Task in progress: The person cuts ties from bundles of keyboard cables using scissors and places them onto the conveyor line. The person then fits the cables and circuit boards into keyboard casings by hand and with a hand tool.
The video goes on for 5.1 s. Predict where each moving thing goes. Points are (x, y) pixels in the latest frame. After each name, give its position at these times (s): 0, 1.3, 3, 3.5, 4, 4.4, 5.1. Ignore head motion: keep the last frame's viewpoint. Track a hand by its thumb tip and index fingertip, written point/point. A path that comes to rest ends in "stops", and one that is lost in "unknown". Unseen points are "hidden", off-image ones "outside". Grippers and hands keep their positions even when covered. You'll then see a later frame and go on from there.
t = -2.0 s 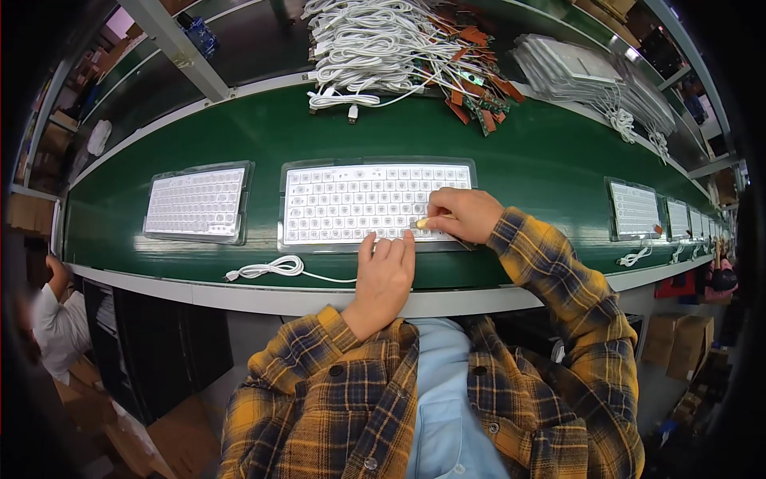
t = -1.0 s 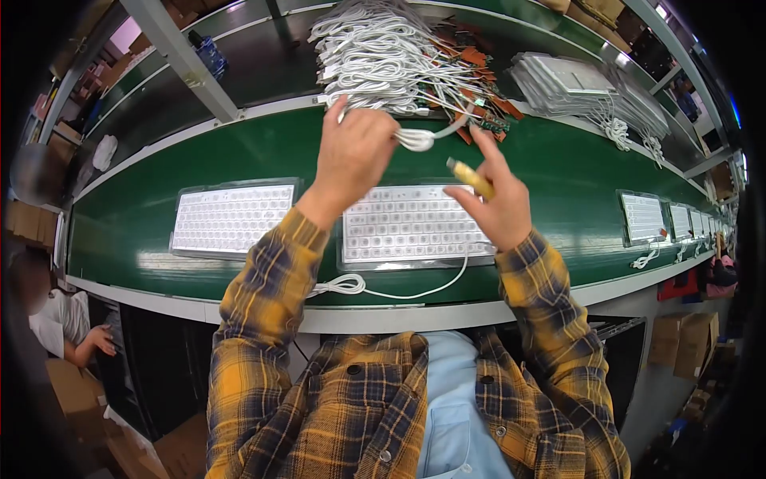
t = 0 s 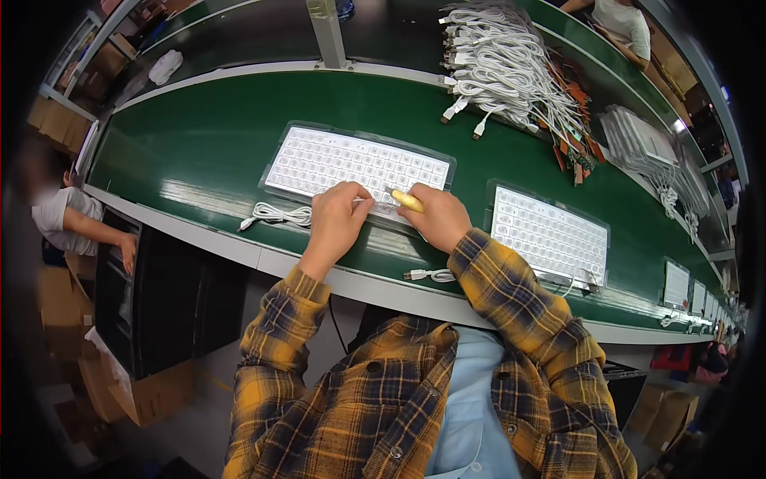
yellow-handled hand tool: (406, 200) (448, 216) (586, 432) (569, 461) (602, 471) (627, 424) (633, 431)
white cable with circuit board: (285, 216) (353, 231) hidden hidden hidden (576, 286) (576, 286)
dark-handled scissors: hidden hidden hidden hidden (606, 468) (636, 413) (634, 425)
bundle of white cables: hidden hidden hidden hidden (611, 456) (631, 407) (635, 391)
left hand: (369, 206)/(366, 204) (426, 242)/(430, 224) (556, 324)/(569, 317) (566, 334)/(575, 327) (632, 384)/(639, 376) (637, 400)/(628, 412) (628, 397)/(623, 393)
right hand: (404, 213)/(415, 208) (454, 215)/(465, 212) (579, 436)/(582, 435) (564, 466)/(570, 465) (604, 470)/(612, 469) (629, 419)/(641, 410) (630, 419)/(635, 413)

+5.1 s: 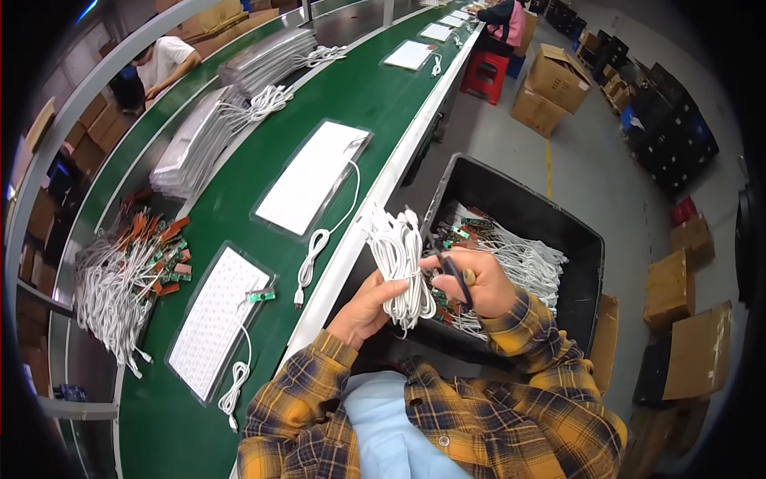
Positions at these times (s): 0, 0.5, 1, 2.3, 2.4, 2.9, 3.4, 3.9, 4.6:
yellow-handled hand tool: (468, 277) (441, 299) (432, 294) (619, 314) (632, 314) (560, 314) (538, 306) (517, 300) (445, 342)
dark-handled scissors: (455, 277) (439, 306) (429, 304) hidden hidden hidden hidden hidden (441, 322)
bundle of white cables: (399, 267) (379, 268) (387, 270) (357, 333) (351, 330) (304, 345) (178, 313) (96, 311) hidden
thin white tie: (402, 277) (389, 279) (392, 277) (520, 269) (622, 302) hidden hidden hidden hidden
left hand: (405, 279)/(414, 264) (393, 286)/(391, 260) (398, 289)/(401, 267) (357, 358)/(379, 316) (350, 356)/(371, 305) (298, 367)/(323, 306) (162, 318)/(168, 275) (87, 311)/(90, 307) (173, 313)/(175, 296)
right hand: (434, 291)/(430, 275) (420, 324)/(429, 310) (409, 316)/(426, 301) (545, 271)/(543, 270) (627, 310)/(627, 311) (552, 325)/(561, 318) (523, 356)/(525, 344) (539, 273)/(543, 258) (447, 307)/(441, 303)

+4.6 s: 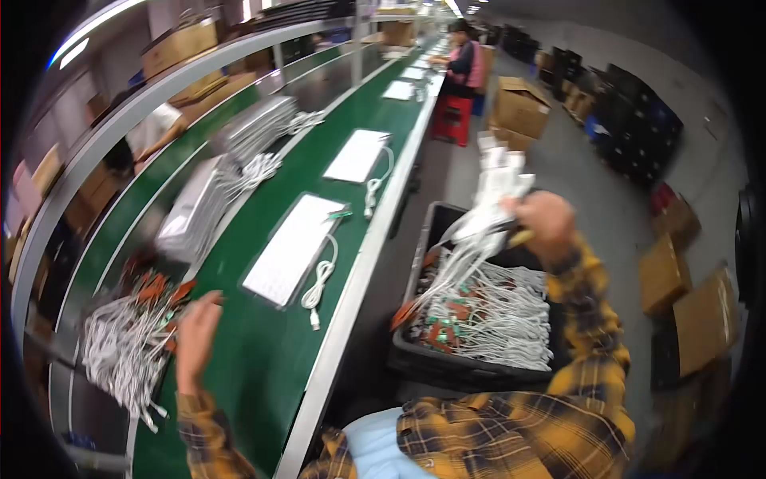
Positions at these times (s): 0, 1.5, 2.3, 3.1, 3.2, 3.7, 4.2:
yellow-handled hand tool: (519, 238) (389, 333) (392, 333) (398, 312) (401, 310) (445, 277) (615, 261)
dark-handled scissors: (511, 223) (382, 338) (393, 337) (396, 319) (392, 318) (437, 278) (605, 266)
bundle of white cables: (491, 210) (334, 305) (337, 304) (352, 318) (351, 320) (362, 320) (347, 313)
thin white tie: hidden (341, 320) (345, 325) (356, 324) (357, 324) (398, 292) hidden
left hand: (217, 311)/(217, 297) (356, 330)/(347, 312) (359, 331)/(340, 308) (374, 338)/(367, 316) (371, 337)/(365, 316) (378, 354)/(382, 322) (369, 343)/(367, 296)
right hand: (512, 210)/(508, 204) (372, 358)/(384, 342) (380, 354)/(388, 349) (372, 335)/(388, 331) (371, 319)/(385, 315) (419, 274)/(423, 274) (607, 256)/(613, 267)

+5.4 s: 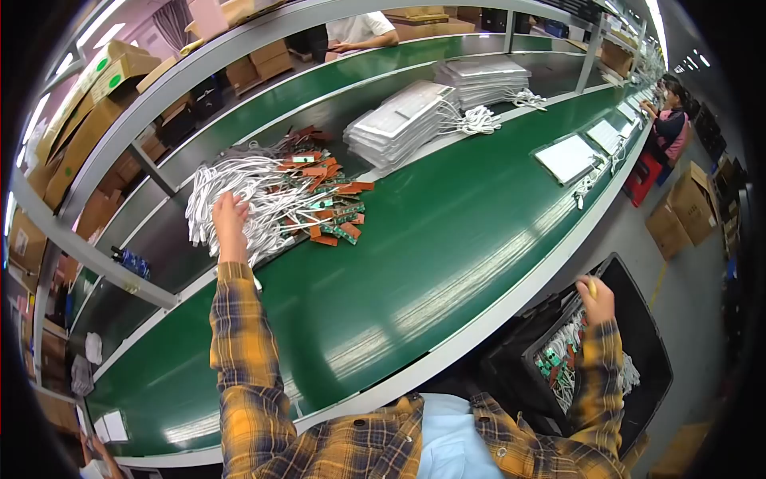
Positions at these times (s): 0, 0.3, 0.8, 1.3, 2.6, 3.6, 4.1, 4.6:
yellow-handled hand tool: (592, 289) (523, 161) (469, 83) (469, 79) (480, 242) (259, 352) (286, 336) (389, 280)
white wired keyboard in clear tray: (401, 110) (401, 110) (401, 110) (402, 113) (373, 277) (353, 316) stops
small grey strip: hidden hidden (400, 114) (400, 114) (353, 296) (265, 370) (281, 357) (365, 318)
left hand: (229, 193)/(230, 192) (331, 175)/(335, 173) (361, 135)/(344, 144) (369, 135)/(361, 135) (308, 317)/(295, 293) (241, 383)/(234, 373) (284, 367)/(279, 362) (350, 339)/(353, 323)
right hand: (580, 287)/(580, 282) (507, 165)/(510, 172) (457, 83)/(469, 95) (458, 86)/(460, 94) (466, 246)/(460, 238) (267, 357)/(265, 351) (297, 343)/(298, 334) (391, 299)/(396, 295)

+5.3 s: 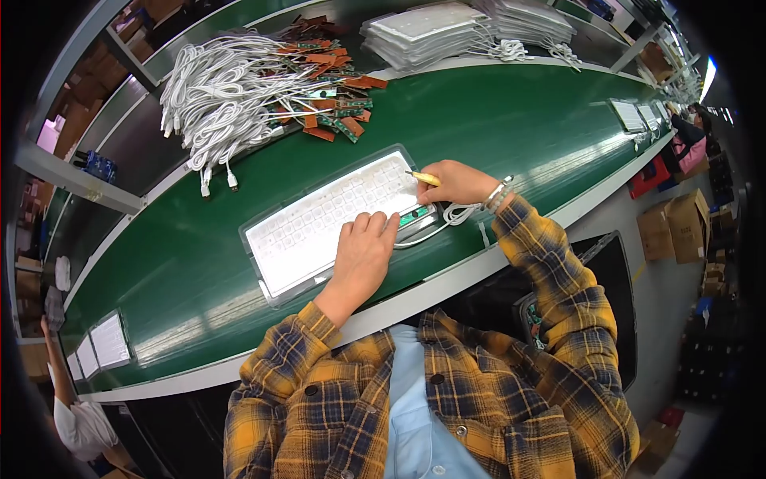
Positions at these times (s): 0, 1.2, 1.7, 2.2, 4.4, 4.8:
yellow-handled hand tool: (426, 178) hidden hidden (412, 294) (261, 335) (291, 325)
white cable with circuit board: hidden hidden hidden hidden (222, 342) (194, 349)

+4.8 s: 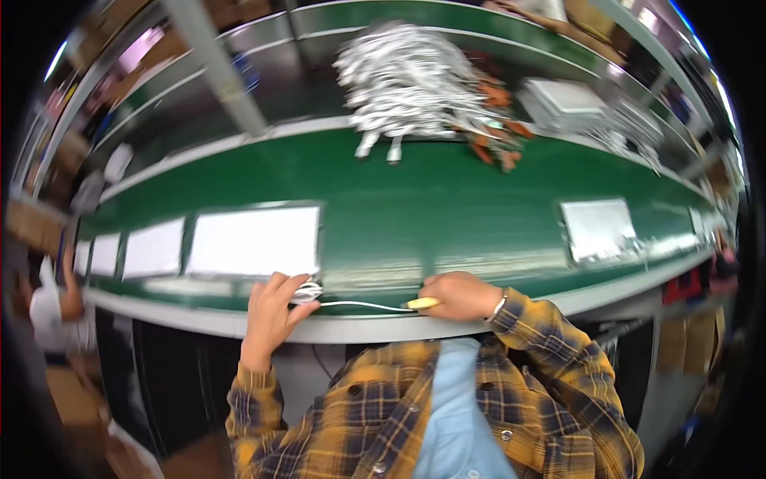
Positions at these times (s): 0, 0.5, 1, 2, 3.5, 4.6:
yellow-handled hand tool: (421, 303) (320, 273) (329, 249) hidden (443, 341) (318, 307)
white cable with circuit board: (306, 293) (218, 294) (217, 292) (210, 294) (277, 331) (277, 331)
white cable with circuit board: hidden hidden hidden hidden (356, 10) (161, 299)
left hand: (316, 304)/(303, 279) (290, 296)/(291, 289) (289, 264)/(285, 266) (286, 268)/(284, 268) (349, 23)/(340, 24) (155, 318)/(153, 301)
right hand: (426, 309)/(429, 305) (314, 289)/(322, 286) (335, 256)/(338, 250) (316, 267)/(309, 260) (445, 352)/(445, 328) (338, 311)/(340, 301)

